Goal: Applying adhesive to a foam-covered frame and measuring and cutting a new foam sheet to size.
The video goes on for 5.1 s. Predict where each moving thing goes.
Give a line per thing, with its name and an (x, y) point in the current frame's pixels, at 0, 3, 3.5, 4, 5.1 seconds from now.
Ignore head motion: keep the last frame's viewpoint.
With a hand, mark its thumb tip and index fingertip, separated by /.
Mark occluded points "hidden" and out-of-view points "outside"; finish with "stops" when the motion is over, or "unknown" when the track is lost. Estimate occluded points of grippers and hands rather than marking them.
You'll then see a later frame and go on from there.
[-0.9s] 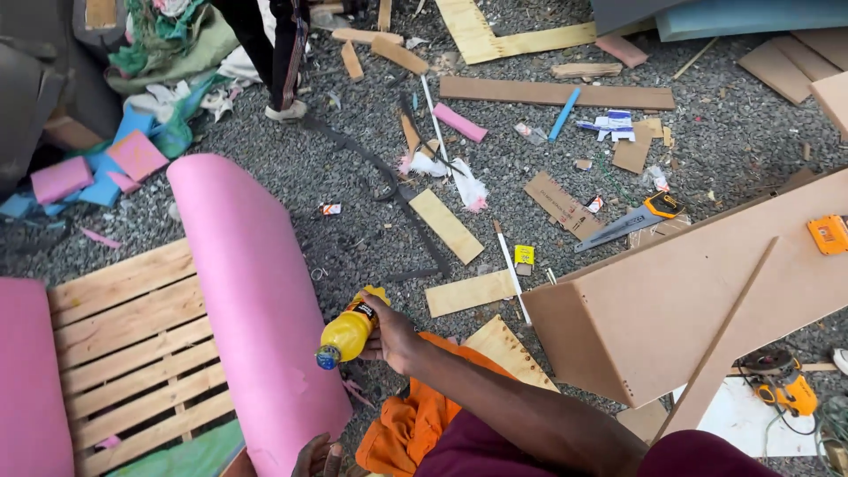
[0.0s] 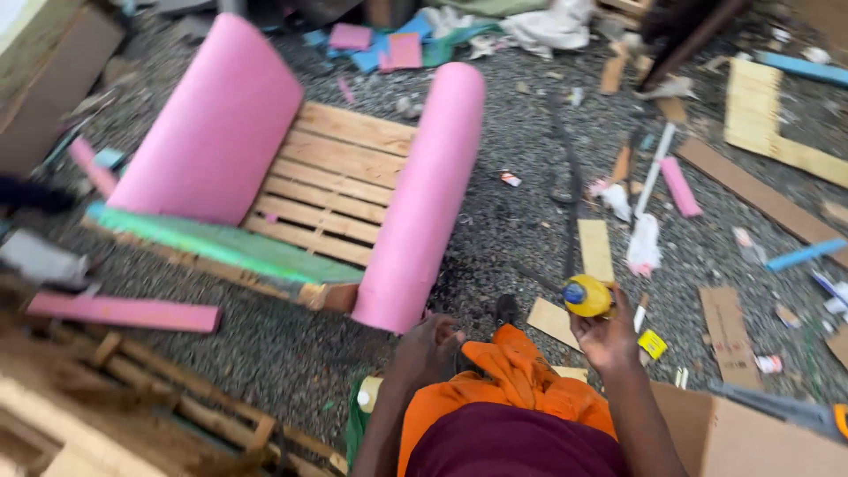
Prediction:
yellow plastic bottle with blue cap: (587, 295) (335, 247) stops
thin hacksaw blade: hidden outside outside outside (324, 265)
right hand: (619, 288)/(602, 290) (344, 203)/(354, 206) unknown

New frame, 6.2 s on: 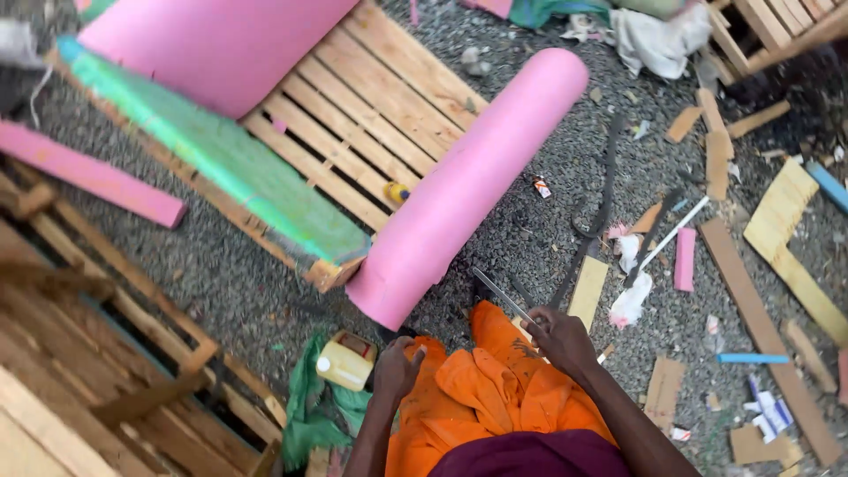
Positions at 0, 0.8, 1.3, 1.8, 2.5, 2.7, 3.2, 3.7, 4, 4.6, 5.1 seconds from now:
thin hacksaw blade: (506, 298) (646, 161) (667, 24) outside outside outside (807, 60) outside outside (800, 65) outside
left hand: (422, 350)/(411, 344) (619, 192)/(607, 193) (628, 41)/(615, 54) outside (684, 7)/(686, 17) (716, 4)/(724, 28) (789, 65)/(778, 65) (766, 32)/(754, 44) outside/(761, 24) (781, 62)/(782, 66) outside
right hand: (524, 322)/(526, 321) (662, 190)/(654, 204) (686, 49)/(683, 60) outside/(683, 7) outside/(687, 10) (714, 0)/(706, 15) (809, 55)/(809, 56) (765, 12)/(755, 16) (770, 15)/(763, 16) (807, 49)/(781, 61) (820, 125)/(796, 121)

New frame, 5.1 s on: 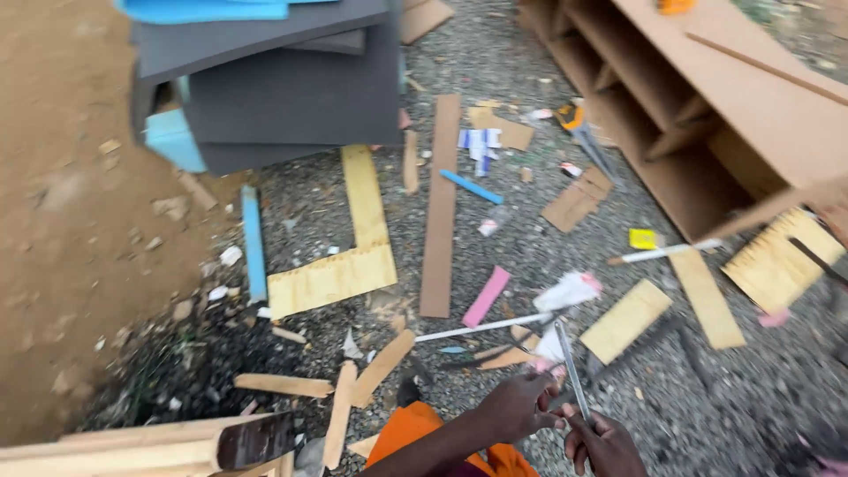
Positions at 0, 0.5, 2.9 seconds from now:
thin hacksaw blade: (572, 371) (454, 290) (746, 280)
large blue foam sheet: (212, 8) (212, 8) outside
left hand: (553, 428)/(552, 404) (420, 386)/(417, 395) outside
right hand: (566, 417)/(556, 434) (463, 336)/(463, 339) (710, 304)/(699, 308)

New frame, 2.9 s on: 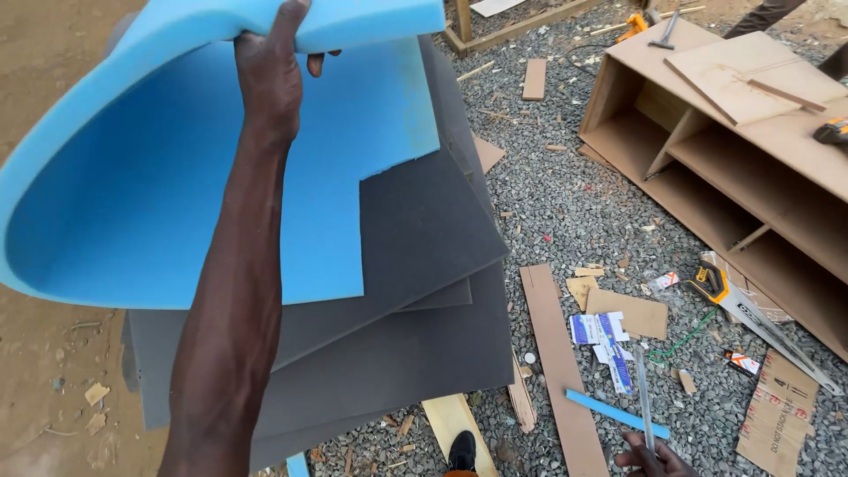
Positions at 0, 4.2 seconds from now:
large blue foam sheet: (225, 166) outside
left hand: (298, 5)/(318, 24) outside

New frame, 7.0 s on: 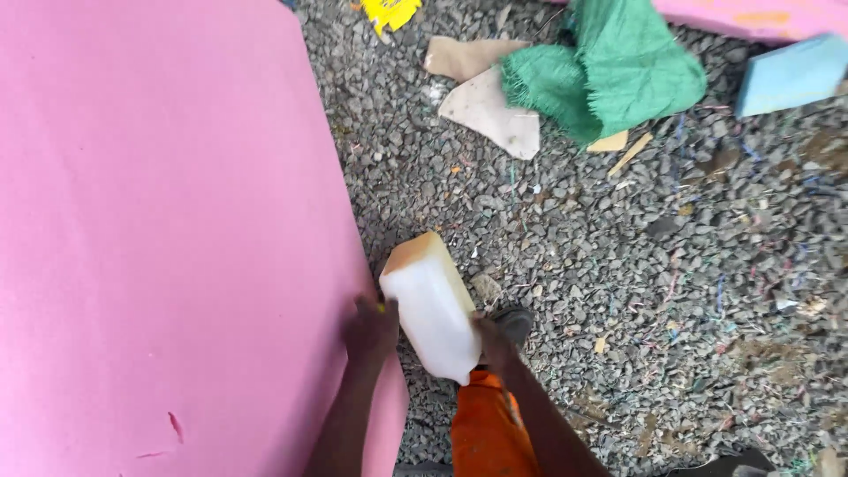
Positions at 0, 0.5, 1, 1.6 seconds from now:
yellow tape measure: (380, 309) (496, 319) outside (88, 69)
white plastic jerrycan: (431, 307) (530, 143) outside outside
left hand: (391, 302)/(367, 306) (511, 293)/(509, 261) outside outside
right hand: (479, 316)/(473, 323) (607, 196)/(635, 179) outside/(693, 459) (105, 181)/(173, 118)

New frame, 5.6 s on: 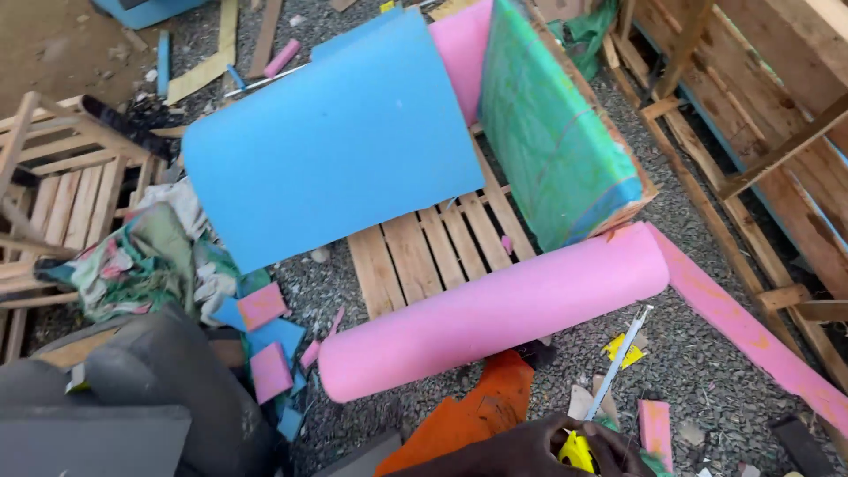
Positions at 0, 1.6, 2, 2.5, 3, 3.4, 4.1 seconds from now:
thin hacksaw blade: hidden outside outside outside (264, 18) (253, 6) outside
yellow tape measure: (575, 450) (150, 82) outside outside (159, 17) outside outside
left hand: (581, 474)/(581, 435) (194, 115)/(208, 128) (162, 7)/(169, 20) outside (174, 4)/(176, 20) outside outside
right hand: (592, 438)/(588, 433) outside outside (280, 62)/(272, 66) (231, 25)/(231, 36) (227, 12)/(229, 21) outside

